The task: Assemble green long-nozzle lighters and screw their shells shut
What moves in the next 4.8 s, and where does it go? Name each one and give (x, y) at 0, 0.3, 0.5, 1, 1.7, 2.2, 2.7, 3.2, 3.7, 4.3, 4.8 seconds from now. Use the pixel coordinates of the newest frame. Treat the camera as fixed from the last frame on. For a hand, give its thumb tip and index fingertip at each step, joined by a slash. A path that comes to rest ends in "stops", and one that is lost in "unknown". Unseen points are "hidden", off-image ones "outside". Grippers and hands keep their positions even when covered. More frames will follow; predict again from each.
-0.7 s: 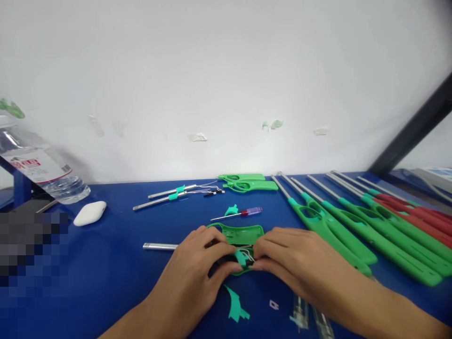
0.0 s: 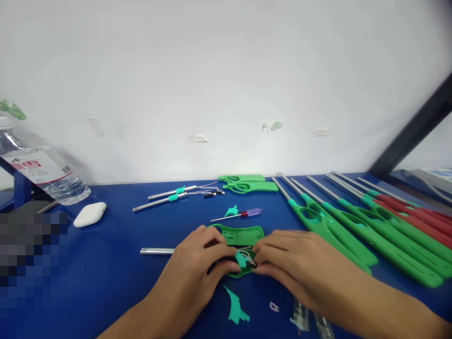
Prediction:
left hand: (234, 256)/(243, 258) (235, 256)/(243, 260) (241, 263)/(244, 260) (225, 253)/(243, 262) (224, 253)/(244, 261) (225, 253)/(243, 258) (215, 251)/(244, 257) (215, 250)/(243, 255) (226, 249)/(237, 256) (226, 245)/(234, 255) (225, 252)/(238, 260)
right hand: (257, 265)/(261, 275) (257, 264)/(261, 274) (260, 263)/(260, 274) (260, 262)/(267, 276) (267, 258)/(261, 269) (264, 257)/(262, 265) (260, 263)/(261, 268) (260, 262)/(264, 270) (260, 263)/(265, 271) (265, 265)/(266, 274) (259, 264)/(265, 272)

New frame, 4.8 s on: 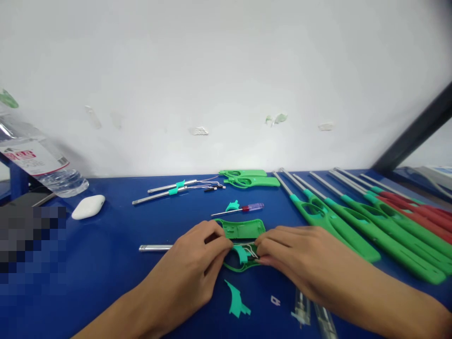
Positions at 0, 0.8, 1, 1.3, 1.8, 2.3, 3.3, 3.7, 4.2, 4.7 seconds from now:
clear plastic fuel tank: (302, 304) (302, 304) (302, 304) (302, 304) (302, 304) (302, 304) (302, 304) (303, 295) (297, 281) (273, 261)
left hand: (225, 246)/(239, 254) (239, 257)/(240, 261) (238, 259)/(241, 260) (237, 259)/(241, 258) (236, 261)/(240, 259) (235, 262)/(244, 244) (206, 264)/(225, 264) (206, 273)/(207, 289) (195, 281)/(201, 294) (238, 256)/(233, 273)
right hand: (260, 258)/(266, 267) (260, 262)/(261, 270) (265, 267)/(259, 276) (270, 273)/(258, 277) (262, 249)/(249, 246) (259, 253)/(249, 258) (265, 257)/(260, 262) (311, 314)/(293, 298) (293, 302)/(288, 292) (254, 268)/(261, 265)

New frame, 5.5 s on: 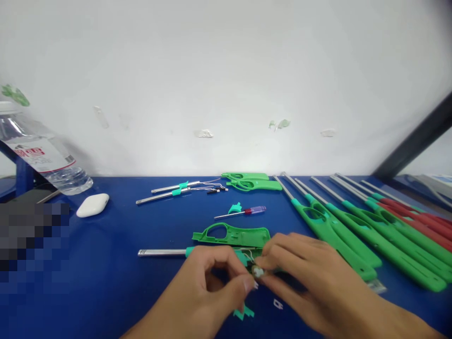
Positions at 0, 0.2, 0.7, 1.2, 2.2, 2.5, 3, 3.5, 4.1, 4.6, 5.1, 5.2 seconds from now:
open green lighter body with metal nozzle: (241, 258) (241, 258) (241, 258) (241, 258) (239, 259) (238, 260) (234, 269) stops
clear plastic fuel tank: (266, 270) (266, 272) (265, 281) (264, 281) (284, 244) (280, 255) (277, 264) (275, 270) (269, 249) (266, 257) stops
left hand: (260, 277)/(243, 287) (254, 257)/(237, 279) (262, 278)/(243, 291) (266, 278)/(240, 288) (222, 245)/(230, 251) (219, 246)/(225, 256) (219, 252)/(228, 261) (234, 256)/(241, 265) (231, 250)/(241, 251) (231, 251)/(245, 250) stops
right hand: (261, 271)/(265, 279) (261, 271)/(265, 279) (260, 281)/(262, 291) (259, 282)/(263, 295) (271, 241)/(267, 249) (270, 250)/(265, 259) (263, 260)/(251, 260) (267, 258)/(249, 263) (268, 252)/(247, 237) (259, 262)/(242, 246) (260, 261)/(245, 253) (262, 260)/(246, 253)

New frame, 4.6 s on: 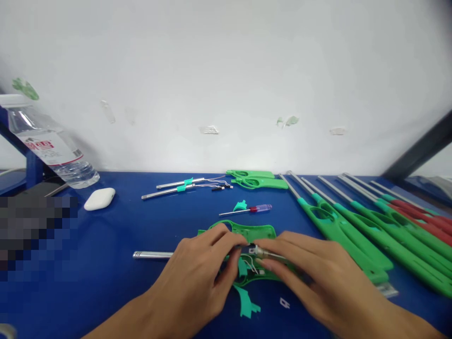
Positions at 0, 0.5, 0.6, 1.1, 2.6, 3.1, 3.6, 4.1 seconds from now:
clear plastic fuel tank: (274, 255) (275, 255) (275, 255) (273, 258) (272, 263) stops
left hand: (237, 248)/(252, 247) (240, 250)/(253, 249) (239, 250)/(253, 250) (242, 252)/(250, 258) (240, 258)/(252, 262) stops
right hand: (266, 260)/(248, 243) (267, 259)/(251, 250) (268, 258)/(253, 250) (265, 263)/(250, 255) (266, 268)/(253, 268) (266, 266)/(252, 260) (265, 269)/(252, 265) (265, 272)/(252, 266)

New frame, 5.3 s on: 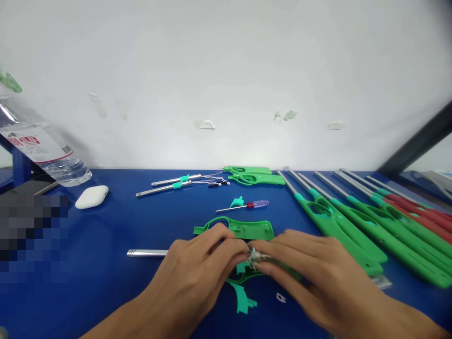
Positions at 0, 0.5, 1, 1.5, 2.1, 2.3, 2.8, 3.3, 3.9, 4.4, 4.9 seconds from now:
clear plastic fuel tank: (269, 258) (269, 258) (269, 259) (268, 260) (268, 261) (268, 261) (271, 254) (268, 260) (272, 248) (274, 255) (272, 261)
left hand: (241, 251)/(248, 253) (238, 251)/(245, 257) (238, 251)/(246, 257) (240, 253)/(248, 259) (239, 255)/(248, 262) (238, 255)/(247, 263) (237, 247)/(246, 249) (238, 252)/(245, 262) (230, 246)/(248, 239) (216, 253)/(237, 258) (241, 272)/(244, 264)
right hand: (264, 265)/(250, 255) (267, 257)/(249, 247) (266, 262)/(249, 255) (266, 262)/(250, 260) (265, 264)/(244, 256) (264, 263)/(250, 264) (259, 261)/(251, 257) (265, 263)/(252, 254) (264, 252)/(262, 248) (264, 259)/(261, 257) (276, 263)/(263, 263)

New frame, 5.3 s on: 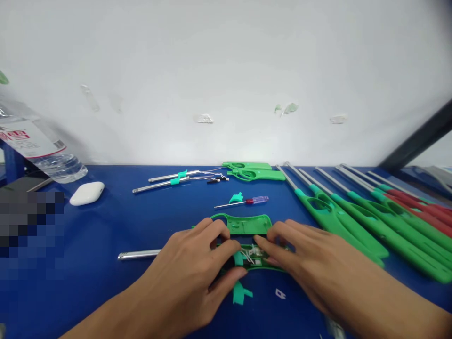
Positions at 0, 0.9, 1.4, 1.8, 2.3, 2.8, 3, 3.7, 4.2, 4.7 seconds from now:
left hand: (240, 265)/(244, 255) (240, 261)/(253, 263) (235, 261)/(251, 269) (234, 262)/(251, 269) (221, 242)/(218, 261) (200, 248)/(200, 256) (201, 250)/(200, 259) (201, 254)/(198, 260) (198, 248)/(225, 256) (203, 249)/(218, 271)
right hand: (288, 258)/(259, 248) (291, 265)/(255, 249) (295, 268)/(255, 252) (294, 274)/(255, 249) (288, 259)/(263, 252) (267, 272)/(266, 266) (266, 269)/(265, 266) (266, 270)/(264, 268) (266, 269)/(260, 266) (266, 269)/(260, 269)

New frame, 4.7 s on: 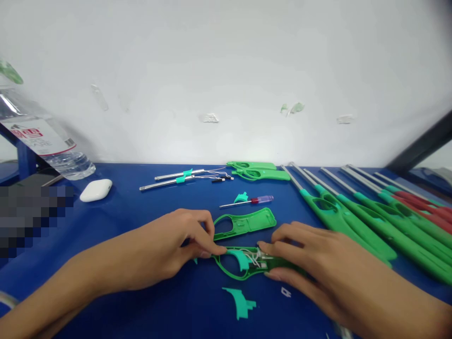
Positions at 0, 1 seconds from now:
left hand: (210, 246)/(224, 268) (213, 228)/(222, 224)
right hand: (272, 267)/(267, 267) (278, 233)/(259, 226)

